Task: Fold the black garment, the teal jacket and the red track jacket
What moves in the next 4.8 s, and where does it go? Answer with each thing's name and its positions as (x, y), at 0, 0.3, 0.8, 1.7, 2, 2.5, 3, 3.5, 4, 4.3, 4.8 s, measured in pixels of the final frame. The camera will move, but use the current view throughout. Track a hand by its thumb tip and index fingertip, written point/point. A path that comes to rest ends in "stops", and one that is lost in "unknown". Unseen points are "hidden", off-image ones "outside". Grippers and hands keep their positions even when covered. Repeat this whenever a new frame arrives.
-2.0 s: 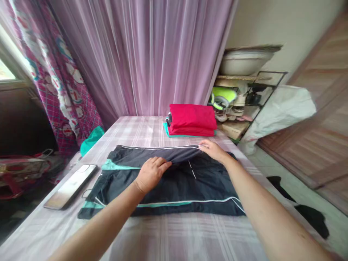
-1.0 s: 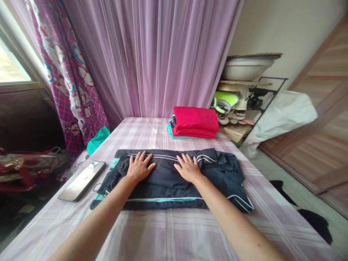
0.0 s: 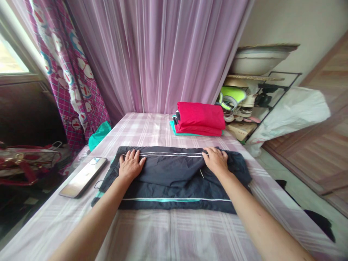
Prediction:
left hand: (144, 158)/(138, 151) (144, 157)/(138, 151) (149, 156)/(146, 150) (129, 146)/(125, 147) (123, 145)/(127, 142) (148, 158)/(147, 150) (138, 157)/(135, 148) (140, 156)/(139, 149) (177, 177)/(181, 177) (185, 184)/(185, 183) (164, 166)/(163, 155)
right hand: (203, 153)/(202, 150) (168, 161)/(167, 153) (199, 158)/(200, 151) (211, 145)/(215, 147) (204, 141)/(204, 138) (177, 163)/(180, 154) (173, 160)/(177, 152) (214, 160)/(209, 153) (219, 156)/(215, 155) (223, 155)/(214, 151) (186, 161)/(186, 154)

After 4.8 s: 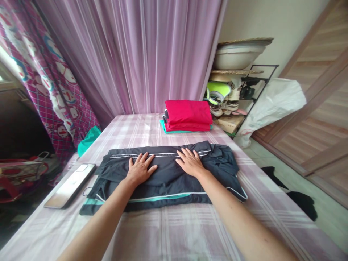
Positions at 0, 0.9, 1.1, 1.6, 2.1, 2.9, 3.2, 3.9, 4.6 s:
left hand: (156, 166)/(154, 156) (137, 157)/(131, 151) (137, 157)/(132, 151) (140, 172)/(139, 163) (137, 183)/(139, 174) (136, 184)/(138, 176) (135, 184)/(138, 176) (135, 184)/(138, 177) (138, 184)/(139, 173)
right hand: (177, 159)/(177, 152) (189, 154)/(191, 148) (188, 154)/(189, 147) (181, 171)/(180, 162) (165, 190)/(161, 179) (169, 192)/(162, 188) (168, 192)/(163, 190) (168, 192)/(163, 188) (156, 171)/(158, 159)

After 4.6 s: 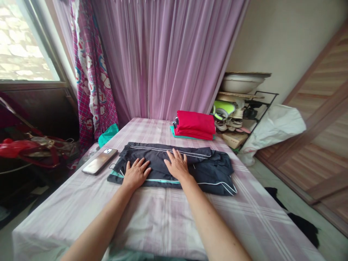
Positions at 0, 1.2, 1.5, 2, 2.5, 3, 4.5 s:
left hand: (150, 168)/(150, 161) (172, 174)/(171, 173) (173, 169)/(174, 172) (166, 170)/(168, 164) (177, 171)/(177, 161) unknown
right hand: (165, 160)/(167, 152) (192, 163)/(195, 159) (193, 163)/(196, 159) (193, 162)/(193, 157) (184, 160)/(183, 154) (185, 145)/(185, 140) (204, 147)/(206, 146)

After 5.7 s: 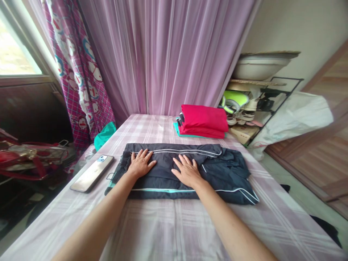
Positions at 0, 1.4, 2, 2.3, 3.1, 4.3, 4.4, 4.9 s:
left hand: (155, 161)/(153, 152) (121, 175)/(124, 171) (121, 174)/(124, 171) (121, 174)/(124, 171) (117, 173)/(117, 169) (119, 174)/(116, 169) stops
right hand: (172, 170)/(173, 160) (220, 182)/(214, 178) stops

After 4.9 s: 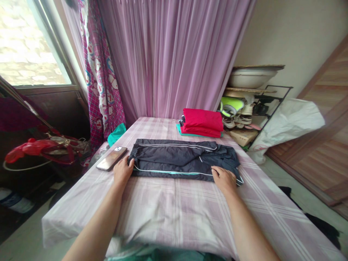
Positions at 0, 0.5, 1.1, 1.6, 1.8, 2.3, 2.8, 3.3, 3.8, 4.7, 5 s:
black jacket with white piping and teal trim: (183, 160) (181, 159) (180, 160) (180, 159) (181, 160) (182, 161) (182, 160) (179, 161) (173, 160) (188, 156) (198, 159)
left hand: (132, 159)/(129, 156) (132, 159)/(129, 156) (132, 159)/(130, 156) (132, 159)/(129, 156) (132, 159)/(129, 156) (132, 160)/(129, 156) (132, 159)/(126, 161) (132, 165)/(127, 169) (131, 170)/(127, 172) (160, 152)/(157, 145) (195, 166)/(195, 163)
right hand: (214, 170)/(210, 168) (213, 170)/(210, 168) (213, 170)/(210, 168) (213, 170)/(210, 168) (214, 170)/(210, 168) (214, 170)/(210, 168) (192, 150)/(188, 149) (145, 139)/(144, 139) (139, 141)/(139, 143) (168, 129)/(167, 129) (193, 136)/(188, 136)

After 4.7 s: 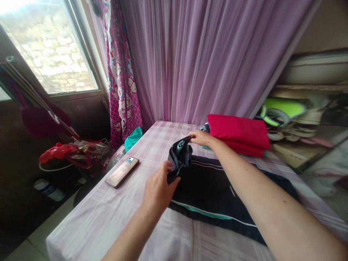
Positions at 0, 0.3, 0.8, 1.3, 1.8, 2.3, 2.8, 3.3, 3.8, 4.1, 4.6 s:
black jacket with white piping and teal trim: (215, 188) (229, 192) (232, 195) (233, 195) (231, 194) (222, 193) (178, 174) (180, 174) (188, 185) (187, 180) (189, 183)
left hand: (176, 179)/(172, 167) (226, 207)/(225, 200) (232, 201)/(225, 191) (216, 190)/(209, 175) (189, 164)/(182, 159) (183, 170)/(180, 169) (148, 184)/(145, 193) (147, 174)/(147, 173) (163, 176)/(161, 169) (190, 180)/(189, 169) (177, 180)/(178, 169)
right hand: (188, 141)/(186, 142) (221, 154)/(214, 152) (217, 163)/(214, 159) (204, 161)/(204, 157) (221, 183)/(222, 172) (265, 191)/(267, 187) (195, 145)/(198, 134) (199, 187)/(206, 173) (226, 186)/(225, 174) (192, 177)/(192, 166) (203, 187)/(199, 174)

